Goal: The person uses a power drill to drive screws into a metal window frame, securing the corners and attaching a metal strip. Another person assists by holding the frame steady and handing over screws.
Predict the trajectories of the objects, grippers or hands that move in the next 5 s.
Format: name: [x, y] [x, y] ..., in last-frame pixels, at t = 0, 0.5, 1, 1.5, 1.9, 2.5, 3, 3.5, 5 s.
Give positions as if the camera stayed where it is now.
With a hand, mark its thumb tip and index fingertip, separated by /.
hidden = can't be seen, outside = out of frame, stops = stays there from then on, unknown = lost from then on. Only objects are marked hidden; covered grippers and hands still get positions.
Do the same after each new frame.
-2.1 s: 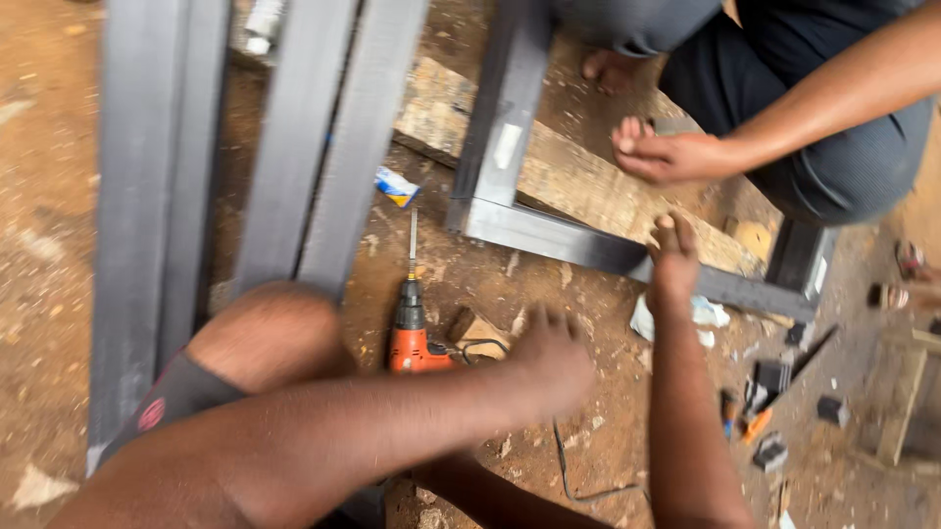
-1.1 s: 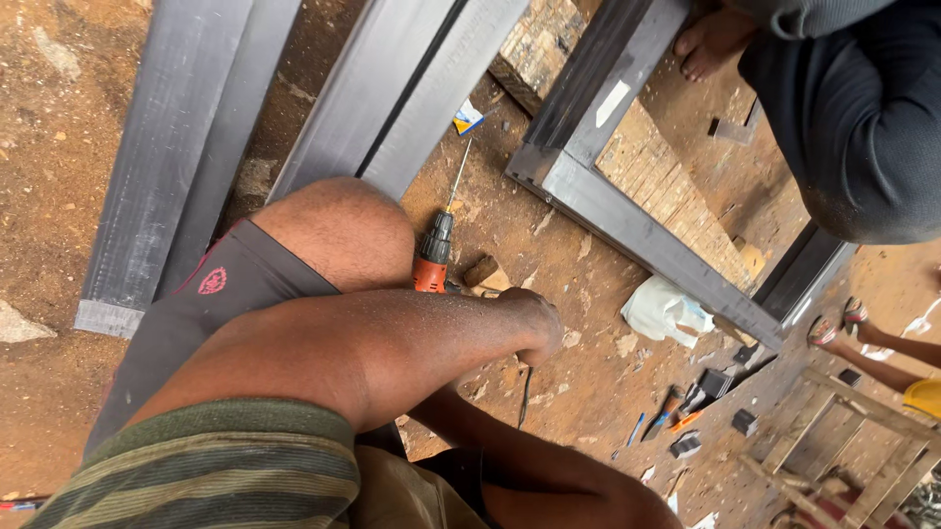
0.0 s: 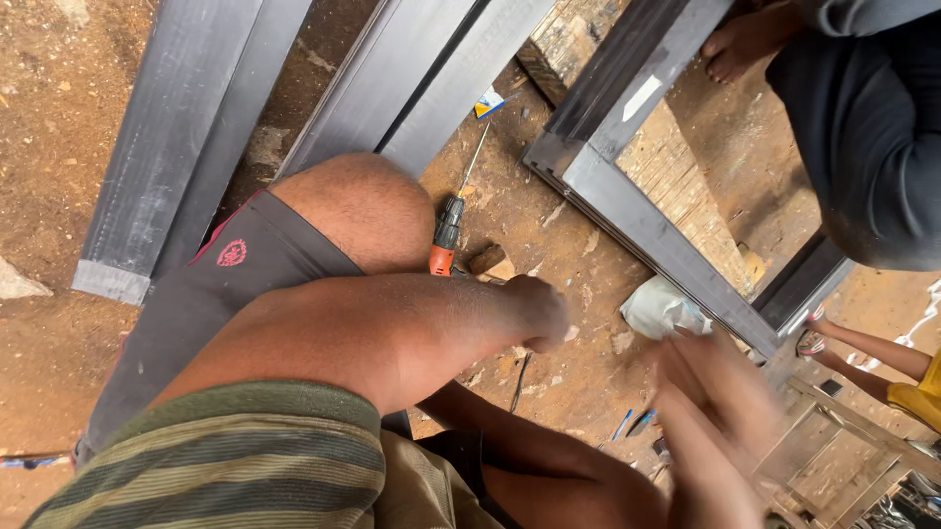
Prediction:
dark grey metal window frame: [662, 247] [662, 247] [662, 247] [662, 247] [662, 247] [662, 247] [662, 247] [662, 247] [754, 265]
left hand: [531, 342]/[536, 329] [532, 337]/[534, 327] [537, 332]/[538, 324] [543, 327]/[541, 321] [544, 325]/[540, 320] [542, 319]/[542, 314] [544, 315]/[544, 306] [549, 308]/[549, 296] [601, 206]/[599, 196]
right hand: [581, 339]/[623, 278] [513, 210]/[546, 181] [594, 388]/[616, 351] [596, 407]/[616, 347] [589, 394]/[607, 335] [583, 392]/[597, 334] [585, 392]/[596, 333] [589, 390]/[595, 330] [653, 188]/[655, 187]

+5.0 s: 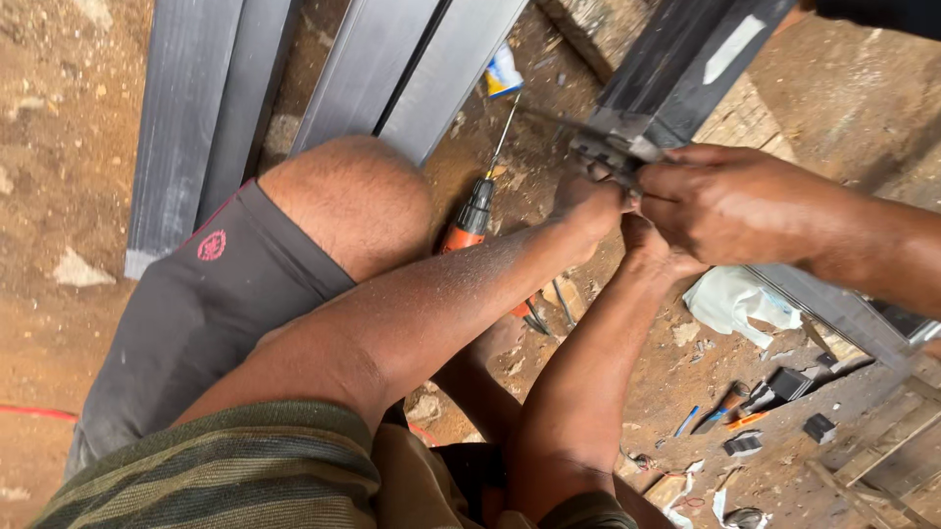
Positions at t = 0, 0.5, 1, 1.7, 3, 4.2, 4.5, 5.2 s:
long silver screw: [504, 131] [504, 131] [504, 131] [504, 131] [504, 131] [504, 131] [504, 131] [548, 120]
dark grey metal window frame: [787, 282] [779, 280] [811, 301] [803, 264] [814, 265] [853, 243] [852, 241] [845, 177]
left hand: [627, 187]/[626, 175] [640, 193]/[613, 159] [645, 199]/[622, 160] [657, 203]/[648, 163] [650, 200]/[648, 173] [691, 148]/[690, 136] [693, 150]/[663, 113] [625, 149]/[619, 132]
right hand: [680, 170]/[682, 169] [700, 211]/[673, 202] [764, 161]/[657, 213] [702, 84]/[660, 94] [763, 260]/[732, 201] [801, 233]/[770, 174] [794, 231]/[757, 172] [712, 210]/[693, 199]

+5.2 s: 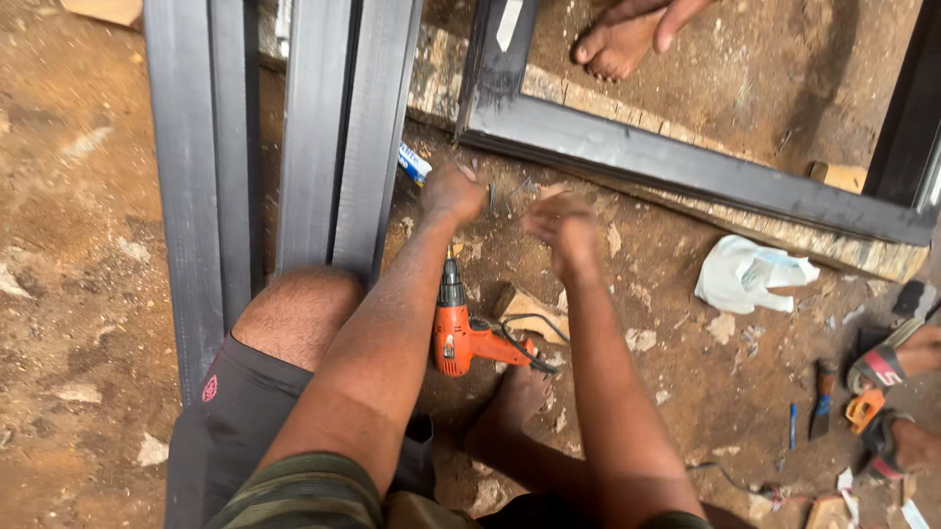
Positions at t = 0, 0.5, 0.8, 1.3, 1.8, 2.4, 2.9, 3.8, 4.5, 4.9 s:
orange power drill: [454, 332] [459, 319] [464, 293] [456, 296] [418, 309] [406, 294] [413, 296] stops
long silver screw: [430, 188] [438, 180] [454, 178] [463, 172] [450, 156] [405, 139] [402, 137] [415, 137] stops
left hand: [475, 187]/[468, 179] [453, 210]/[442, 217] [461, 209]/[447, 211] [464, 207]/[456, 211] [456, 185]/[460, 188] [412, 174]/[410, 168] [409, 173]/[412, 169] [419, 168]/[422, 168] [416, 173]/[413, 163] [412, 174]/[419, 168]
right hand: [557, 199]/[542, 199] [487, 340]/[466, 298] [471, 326]/[470, 287] [473, 355]/[473, 287] [419, 347]/[444, 287] [407, 314]/[429, 256] [412, 311]/[432, 254] [400, 318]/[439, 258] stops

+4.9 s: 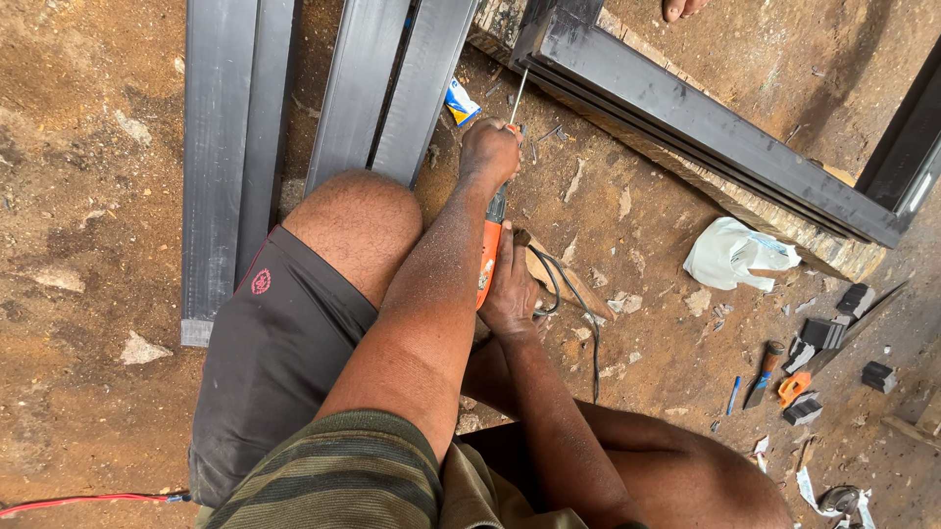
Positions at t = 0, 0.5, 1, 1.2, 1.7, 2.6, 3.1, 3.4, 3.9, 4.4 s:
long silver screw: [519, 96] [518, 97] [513, 98] [516, 104] [507, 103] [503, 103] [504, 118] [503, 106] stops
left hand: [508, 133]/[511, 128] [506, 131]/[511, 128] [505, 132]/[515, 138] [508, 135]/[518, 136] [500, 133]/[510, 135] [503, 126]/[505, 131] [508, 198]/[470, 203] [502, 196]/[471, 204] [503, 191]/[470, 199] [514, 184]/[481, 200]
right hand: [461, 276]/[514, 225] [462, 276]/[512, 228] [462, 272]/[511, 226] [463, 273]/[514, 226] [467, 274]/[504, 226] [471, 275]/[501, 220] [483, 267]/[497, 221] [483, 264]/[494, 220] [486, 262]/[493, 218] [484, 256]/[492, 218]

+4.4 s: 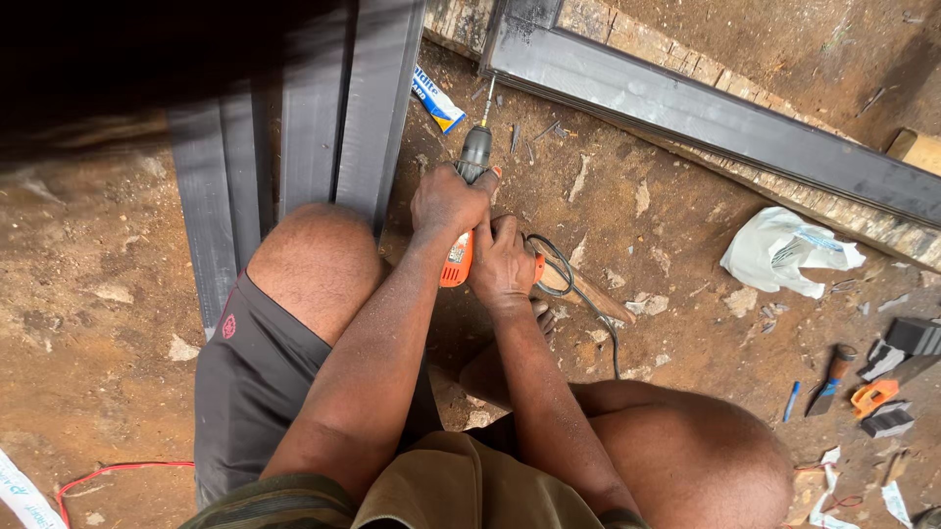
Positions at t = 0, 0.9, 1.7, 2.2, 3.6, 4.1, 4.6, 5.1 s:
orange power drill: [462, 238] [456, 238] [438, 241] [439, 256] [479, 271] [579, 287] [570, 279] [573, 277]
long silver screw: hidden hidden hidden hidden hidden [925, 331] [805, 223] [768, 201]
left hand: [496, 177]/[467, 192] [497, 178]/[463, 189] [481, 174]/[443, 160] [479, 218]/[459, 214] [503, 254]/[498, 236] [625, 293]/[621, 235] [637, 272]/[621, 220] [632, 263]/[614, 223]
right hand: [478, 247]/[485, 208] [479, 247]/[481, 214] [470, 248]/[465, 199] [461, 308]/[473, 240] [826, 303]/[832, 298] [909, 333]/[923, 320] [863, 209]/[844, 194] [816, 189]/[793, 178]

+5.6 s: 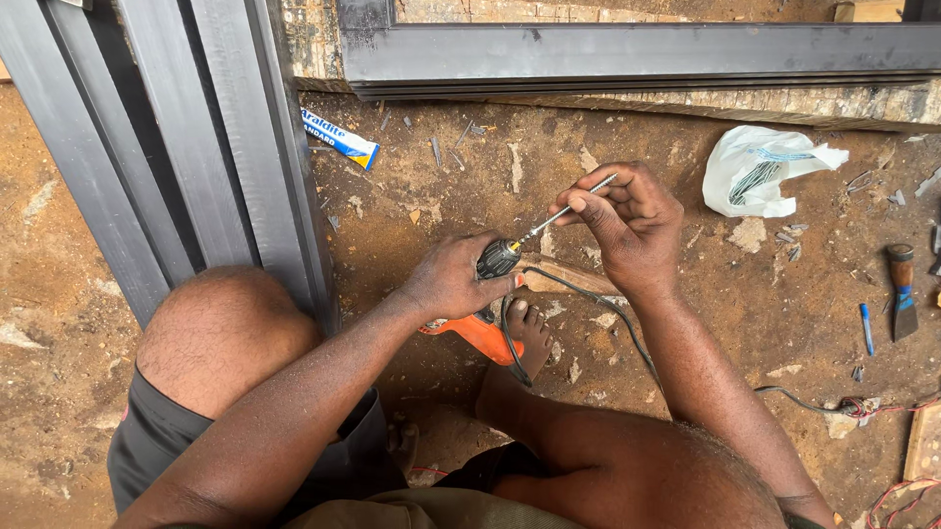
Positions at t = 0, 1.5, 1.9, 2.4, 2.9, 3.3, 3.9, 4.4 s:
orange power drill: [476, 309] [476, 311] [452, 309] [430, 304] [430, 301] [429, 305] [422, 304] [417, 306]
long silver screw: [570, 207] [433, 106] [408, 118] [416, 131] [412, 128] stops
left hand: [521, 284]/[503, 256] [436, 140]/[463, 152] [416, 157]/[435, 165] [420, 167]/[432, 173] [419, 165]/[432, 172] [415, 167]/[429, 175] [415, 173]/[426, 170] [412, 169]/[423, 168]
right hand: [581, 193]/[584, 183] [493, 338]/[500, 271] [481, 330]/[472, 266] [440, 321]/[450, 264] [444, 318]/[456, 260] [440, 319]/[452, 262] [430, 320]/[445, 265] [426, 319]/[443, 265]

